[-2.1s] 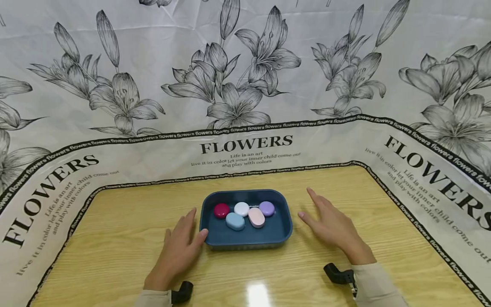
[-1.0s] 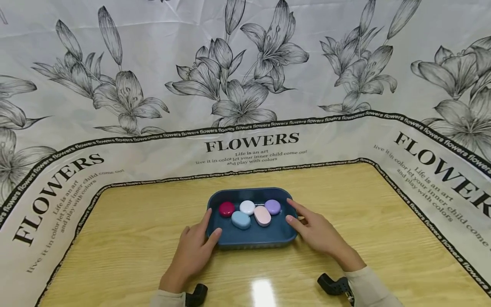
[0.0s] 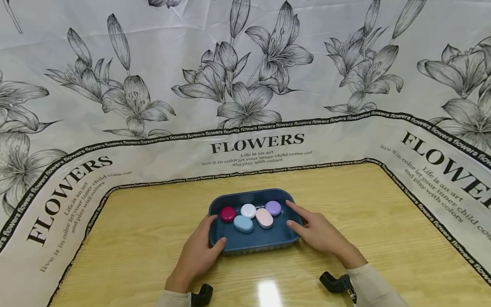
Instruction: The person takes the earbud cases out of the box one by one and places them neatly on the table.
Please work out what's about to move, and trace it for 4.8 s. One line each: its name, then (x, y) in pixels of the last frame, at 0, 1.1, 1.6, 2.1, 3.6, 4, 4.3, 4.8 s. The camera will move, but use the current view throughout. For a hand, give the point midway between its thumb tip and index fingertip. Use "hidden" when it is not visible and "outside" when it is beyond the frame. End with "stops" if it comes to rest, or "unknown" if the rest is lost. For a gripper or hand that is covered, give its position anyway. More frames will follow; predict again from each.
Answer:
pink oval earbud case: (264, 218) (264, 218) (264, 218) (264, 218) (258, 217) (258, 220) (258, 224) (257, 225)
right hand: (293, 211) (283, 193) (278, 192) (272, 197) (264, 216) (264, 219) (264, 221) (264, 226)

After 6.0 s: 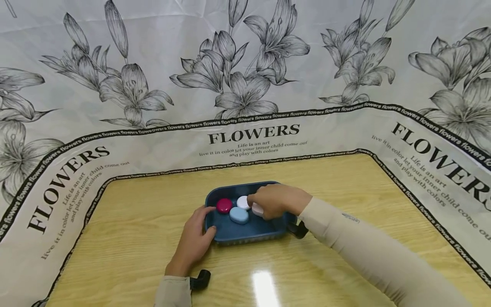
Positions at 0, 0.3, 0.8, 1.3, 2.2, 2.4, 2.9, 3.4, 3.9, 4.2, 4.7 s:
pink oval earbud case: (257, 208) (260, 204) (265, 199) (274, 196) (289, 189) (296, 188) (310, 189) (318, 187) (322, 188) (324, 188) (332, 188)
right hand: (262, 209) (264, 204) (269, 199) (275, 197) (292, 188) (298, 187) (312, 188) (317, 185) (322, 184) (323, 185) (332, 186)

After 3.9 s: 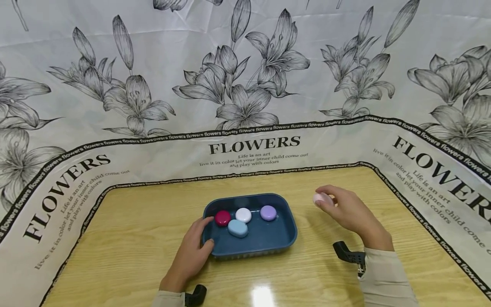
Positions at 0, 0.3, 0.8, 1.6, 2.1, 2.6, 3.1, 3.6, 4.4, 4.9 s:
pink oval earbud case: (323, 200) (324, 199) (332, 200) (335, 199) (335, 201) (333, 200) (332, 203) stops
right hand: (323, 196) (324, 196) (333, 198) (337, 198) (338, 199) (337, 199) (337, 201) (333, 196) (327, 191) (320, 189)

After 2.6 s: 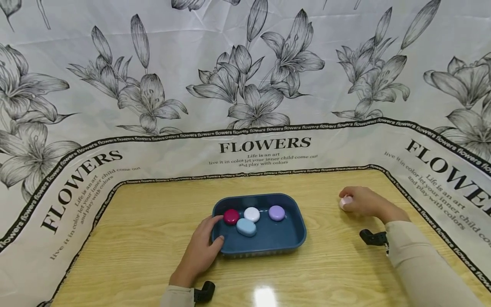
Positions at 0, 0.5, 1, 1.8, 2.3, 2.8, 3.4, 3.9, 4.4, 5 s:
right hand: (347, 202) (346, 203) (343, 199) (337, 193) (330, 191) (328, 192) (322, 190) (310, 187) (295, 181) (278, 189)

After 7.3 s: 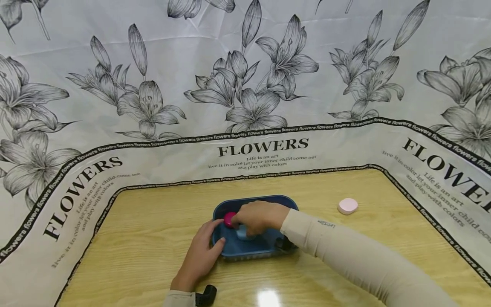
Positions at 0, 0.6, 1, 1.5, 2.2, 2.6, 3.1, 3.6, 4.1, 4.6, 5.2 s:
light blue oval earbud case: (243, 232) (243, 233) (243, 234) (243, 235) (244, 230) (246, 224) (247, 220) (250, 219) (254, 219) (264, 209) (292, 205)
right hand: (250, 233) (247, 233) (247, 234) (247, 235) (249, 230) (250, 226) (251, 220) (253, 218) (257, 217) (268, 206) (296, 202)

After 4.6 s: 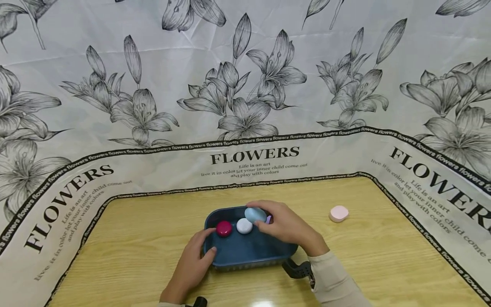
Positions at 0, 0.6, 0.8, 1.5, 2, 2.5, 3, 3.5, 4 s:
light blue oval earbud case: (255, 216) (283, 211) (289, 209) (306, 207) (311, 209) (312, 212) (312, 216) stops
right hand: (259, 213) (287, 209) (294, 208) (310, 206) (314, 207) (316, 212) (317, 217) stops

